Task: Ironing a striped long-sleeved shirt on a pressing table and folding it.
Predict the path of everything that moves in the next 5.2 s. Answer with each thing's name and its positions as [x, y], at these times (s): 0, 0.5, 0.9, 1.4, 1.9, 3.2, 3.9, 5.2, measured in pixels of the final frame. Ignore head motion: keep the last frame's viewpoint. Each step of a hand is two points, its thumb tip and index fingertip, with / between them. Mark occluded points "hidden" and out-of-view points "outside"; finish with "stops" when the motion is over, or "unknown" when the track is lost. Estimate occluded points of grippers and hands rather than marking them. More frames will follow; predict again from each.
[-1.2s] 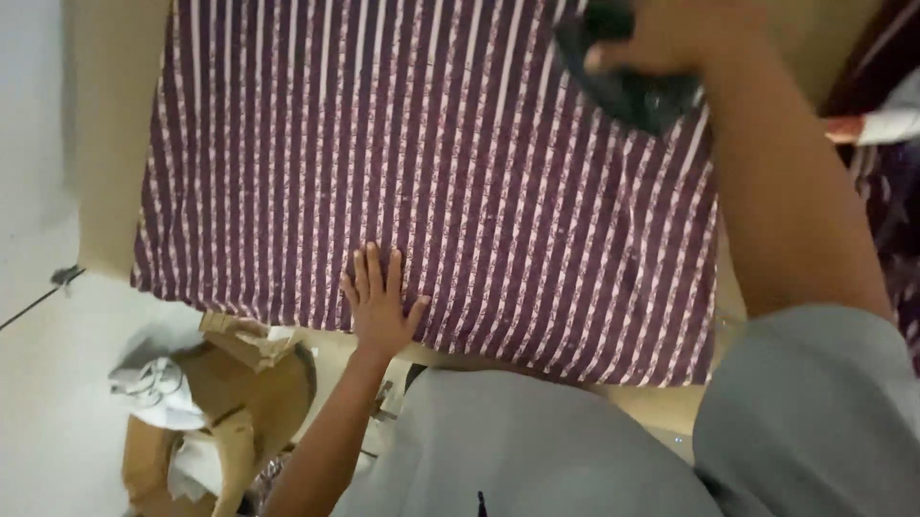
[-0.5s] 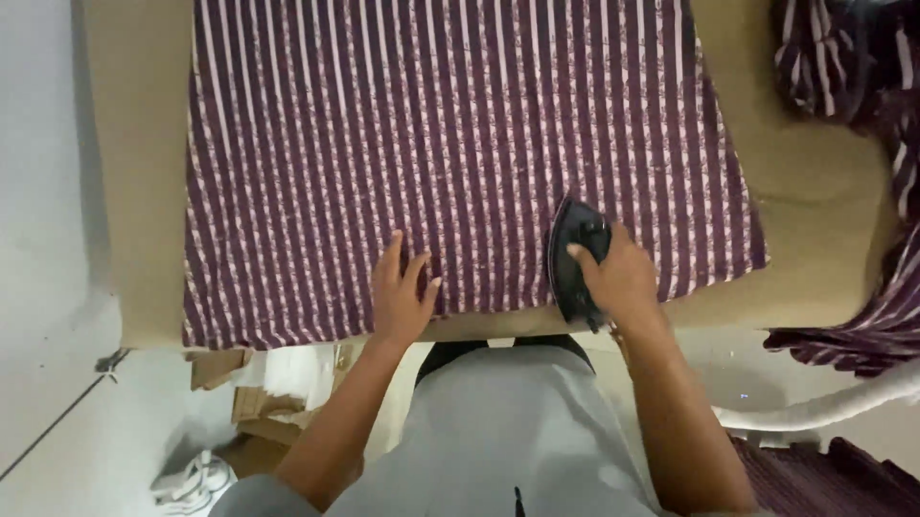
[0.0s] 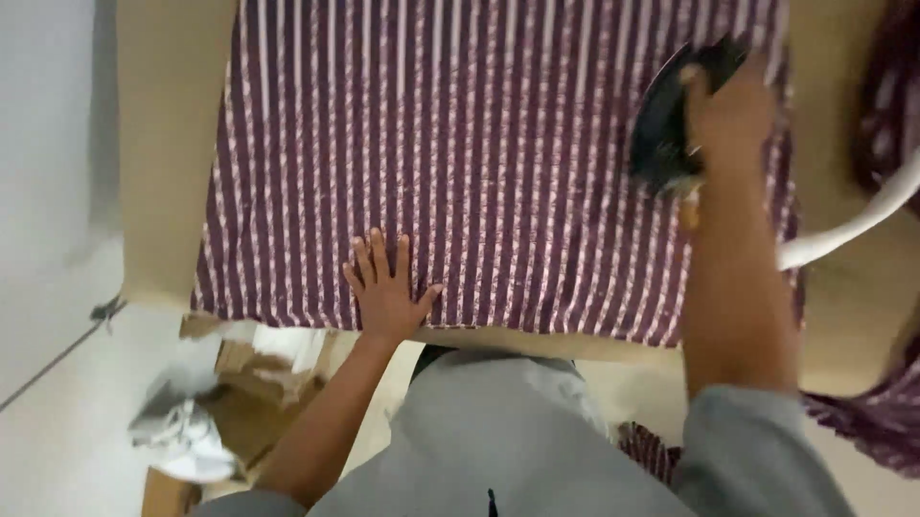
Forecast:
black steam iron: [678, 118] outside [607, 278] [545, 264] [645, 24] [503, 196] outside [591, 293]
left hand: [440, 284]/[401, 235] [446, 289]/[410, 239] [430, 284]/[405, 240] [346, 257]/[314, 213] [210, 257]/[181, 251] [201, 292]/[197, 282] [204, 283]/[205, 302] [197, 305]/[189, 291]
right hand: [695, 70]/[756, 55] outside [585, 303]/[609, 282] [535, 243]/[584, 239] outside [493, 185]/[532, 169] outside [598, 281]/[619, 281]

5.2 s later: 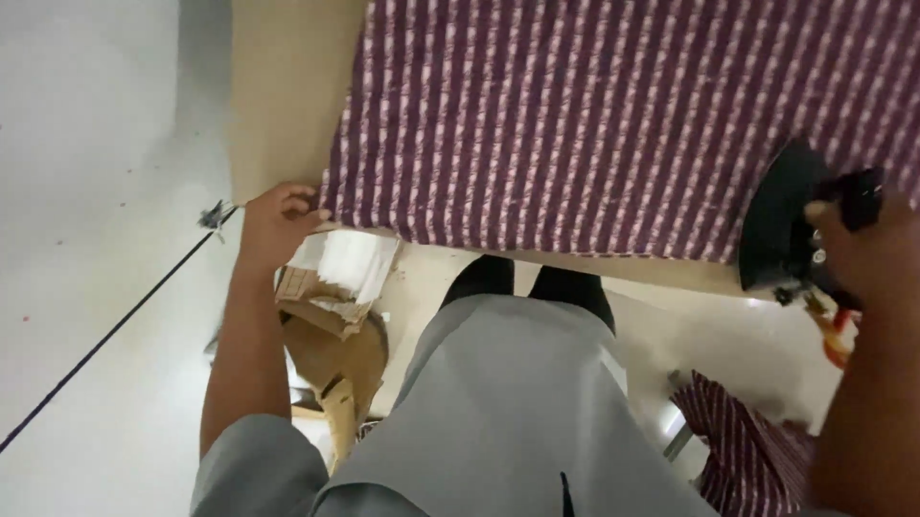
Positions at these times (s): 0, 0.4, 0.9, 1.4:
black steam iron: [798, 223] [524, 221] [319, 195] [807, 110]
left hand: [329, 213]/[315, 197] [301, 205]/[285, 191] [199, 220]/[194, 207] [459, 22]/[472, 2]
right hand: [818, 208]/[843, 209] [497, 266]/[529, 245] [308, 245]/[307, 200] [835, 71]/[885, 69]

